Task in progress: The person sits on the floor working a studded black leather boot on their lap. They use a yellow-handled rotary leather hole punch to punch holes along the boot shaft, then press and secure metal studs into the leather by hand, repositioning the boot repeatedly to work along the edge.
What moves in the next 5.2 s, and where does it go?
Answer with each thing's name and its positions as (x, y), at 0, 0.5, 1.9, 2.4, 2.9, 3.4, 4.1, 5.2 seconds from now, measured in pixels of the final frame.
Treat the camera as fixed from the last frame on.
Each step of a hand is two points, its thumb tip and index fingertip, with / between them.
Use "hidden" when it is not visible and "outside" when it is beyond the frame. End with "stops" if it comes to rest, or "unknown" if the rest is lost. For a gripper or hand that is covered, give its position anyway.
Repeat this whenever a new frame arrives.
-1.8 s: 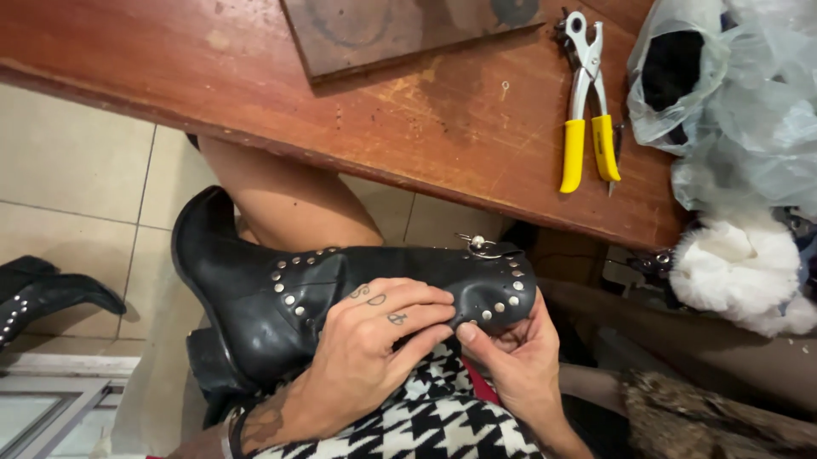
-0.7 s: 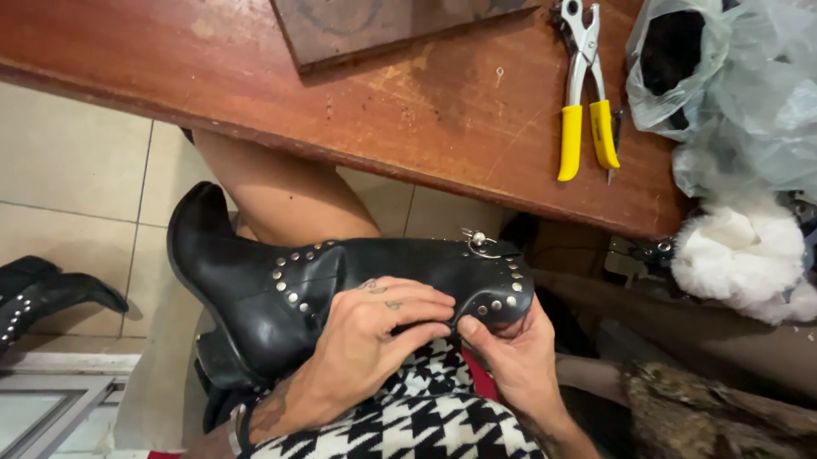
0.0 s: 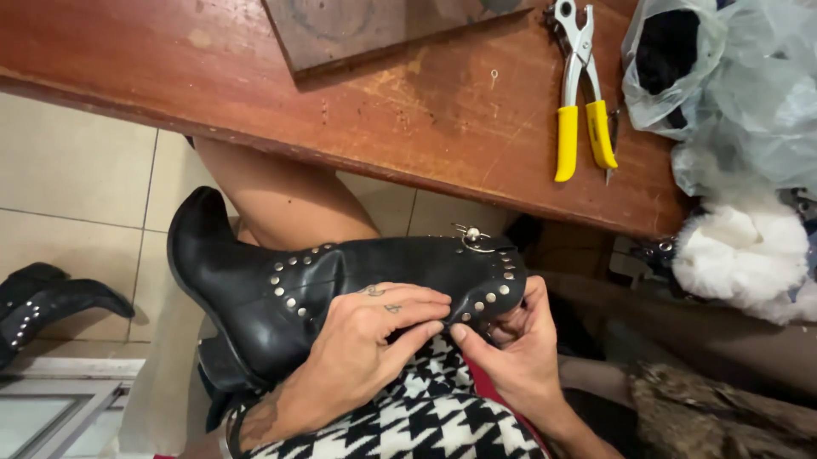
black studded leather boot: (325, 287) (328, 285) (352, 277) (337, 276) (346, 266) (346, 445) (312, 343) (330, 343)
left hand: (435, 330)/(442, 312) (436, 320)/(436, 307) (443, 320)/(446, 303) (433, 312)/(434, 306) (474, 392)/(499, 310) (395, 425)/(411, 284) (397, 428)/(397, 439) (411, 406)/(416, 423)
right hand: (458, 329)/(494, 298) (455, 321)/(486, 293) (455, 324)/(479, 285) (452, 322)/(496, 309) (462, 340)/(489, 313) (438, 392)/(453, 335) (424, 435)/(402, 388) outside/(448, 412)

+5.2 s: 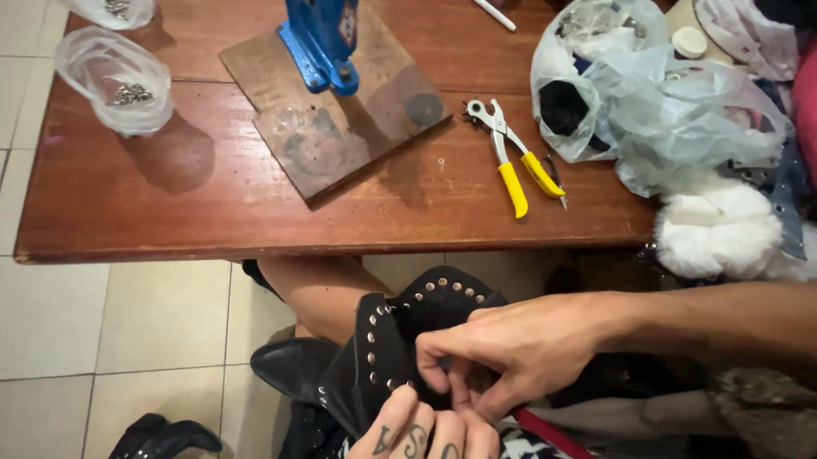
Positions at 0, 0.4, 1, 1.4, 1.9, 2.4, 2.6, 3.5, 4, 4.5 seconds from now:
black studded leather boot: (360, 370) (360, 345) (261, 366) (247, 353) (268, 343) (283, 313) (277, 315) (243, 328) (211, 348) (219, 344)
black thread snips with silver blades: (557, 179) (557, 179) (557, 179) (546, 201) (528, 241) (494, 314) (388, 332) (356, 359) (355, 373) (385, 351)
left hand: (437, 416)/(444, 427) (425, 406)/(432, 413) (269, 440)/(257, 420) (243, 402)/(267, 375) (276, 357)/(273, 364) (312, 325)/(301, 361) (311, 333)/(309, 357) (310, 343)/(297, 367) (309, 356)/(305, 378) (313, 360)/(310, 373)
right hand: (475, 424)/(446, 387) (444, 377)/(425, 343) (474, 172)/(484, 162) (557, 181)/(575, 182) unknown

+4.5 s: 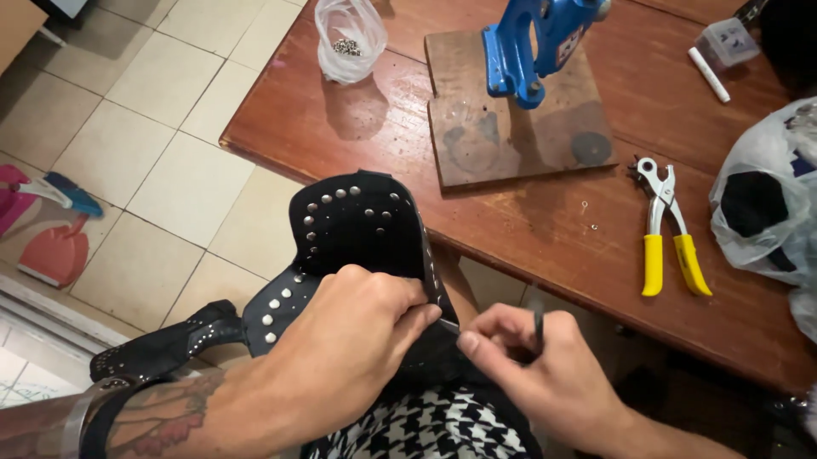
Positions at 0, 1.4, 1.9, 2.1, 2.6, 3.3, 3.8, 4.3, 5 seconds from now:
black studded leather boot: (370, 261) (368, 268) (386, 323) (377, 274) (349, 297) (319, 267) (422, 377) outside (444, 365)
black thread snips with silver blades: (492, 339) (448, 345) (463, 361) (457, 362) (710, 295) stops
left hand: (435, 311)/(423, 322) (425, 315)/(412, 320) (421, 297)/(414, 327) (436, 320)/(417, 334) (370, 404)/(373, 350) (282, 349)/(307, 324) outside (501, 441)/(486, 410) outside/(521, 456)
right hand: (469, 348)/(472, 348) (483, 341)/(466, 324) (459, 359)/(466, 351) (466, 356)/(471, 346) (724, 270)/(720, 266) (632, 243)/(628, 225) (609, 269)/(607, 262) (555, 340)/(534, 316) outside/(520, 450)

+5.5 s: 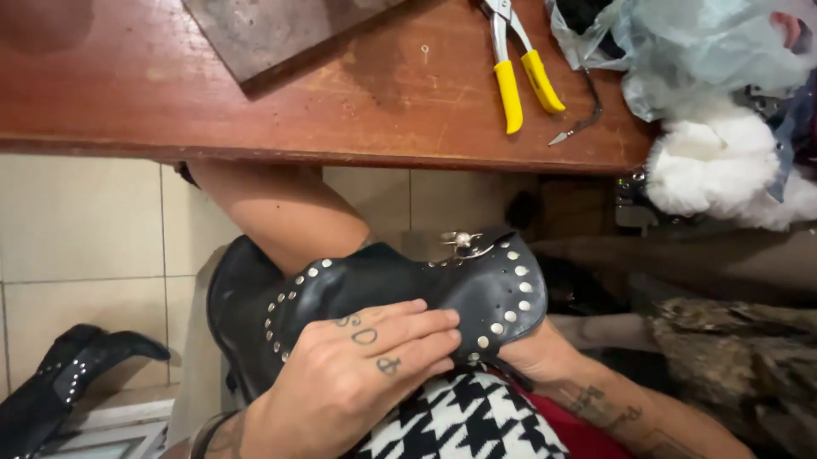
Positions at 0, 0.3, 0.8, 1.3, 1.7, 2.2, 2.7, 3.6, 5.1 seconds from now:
black studded leather boot: (357, 300) (356, 294) (352, 292) (349, 292) (352, 291) (345, 294) (303, 295) (269, 288) (247, 293)
left hand: (445, 372)/(452, 342) (450, 352)/(454, 329) (443, 344)/(448, 326) (436, 339)/(438, 324) (447, 341)/(448, 325) (447, 333)/(441, 323) (377, 339)/(373, 322) (332, 314)/(327, 299) (321, 315)/(321, 310)
right hand: (473, 347)/(469, 315) (477, 341)/(472, 312) (478, 341)/(473, 307) (503, 334)/(487, 290) (472, 343)/(479, 278) (470, 337)/(488, 285) (409, 334)/(414, 278) (363, 316)/(375, 283) (362, 309)/(376, 285)

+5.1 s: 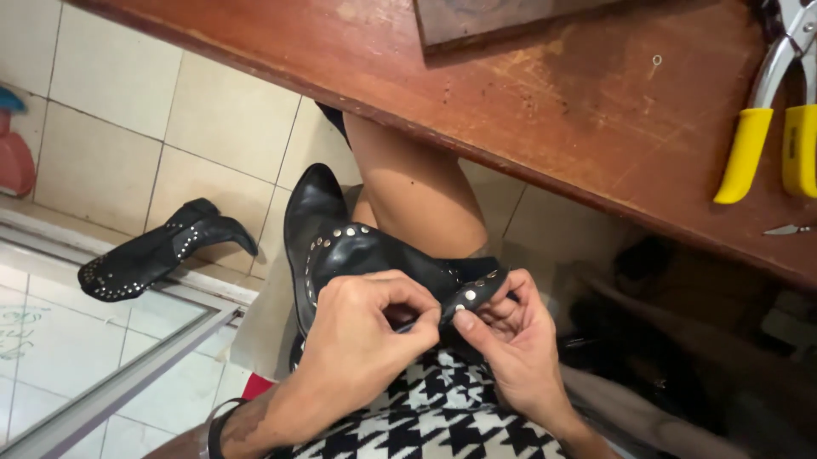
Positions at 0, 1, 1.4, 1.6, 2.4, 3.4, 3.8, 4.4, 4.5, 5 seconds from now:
black studded leather boot: (364, 261) (370, 272) (352, 280) (347, 284) (362, 276) (350, 283) outside outside (659, 371) (395, 355)
left hand: (429, 319)/(429, 313) (428, 318)/(427, 315) (416, 340)/(413, 330) (406, 345)/(396, 333) (440, 360)/(420, 346) outside/(405, 413) outside unknown
right hand: (463, 318)/(487, 299) (480, 302)/(463, 266) (445, 314)/(445, 258) (437, 319)/(451, 248) (489, 317)/(513, 290) (507, 369)/(524, 324) outside/(573, 426) outside outside/(816, 426) (604, 411)/(595, 331)

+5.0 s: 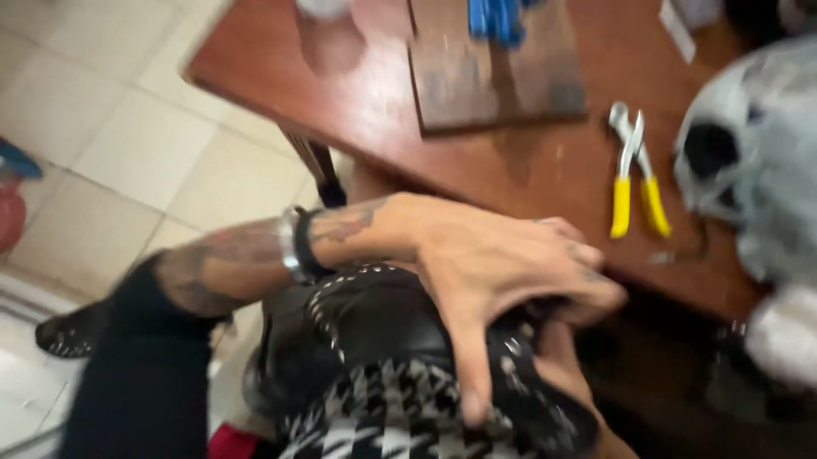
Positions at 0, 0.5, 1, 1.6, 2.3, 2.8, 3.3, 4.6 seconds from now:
black studded leather boot: (396, 325) (429, 350) (441, 352) (474, 285) (445, 290) (453, 286) stops
left hand: (457, 428)/(545, 325) (552, 390)/(544, 353) (581, 398)/(581, 352) (543, 335)/(549, 308) (516, 340)/(514, 328) (515, 339)/(511, 331) (519, 341)/(512, 331) (519, 344)/(513, 338)
right hand: (551, 404)/(536, 343) (510, 365)/(497, 325) (457, 324)/(457, 297) (511, 389)/(500, 344) (511, 390)/(520, 352) (516, 389)/(518, 342) (544, 382)/(531, 342) (518, 375)/(538, 345)

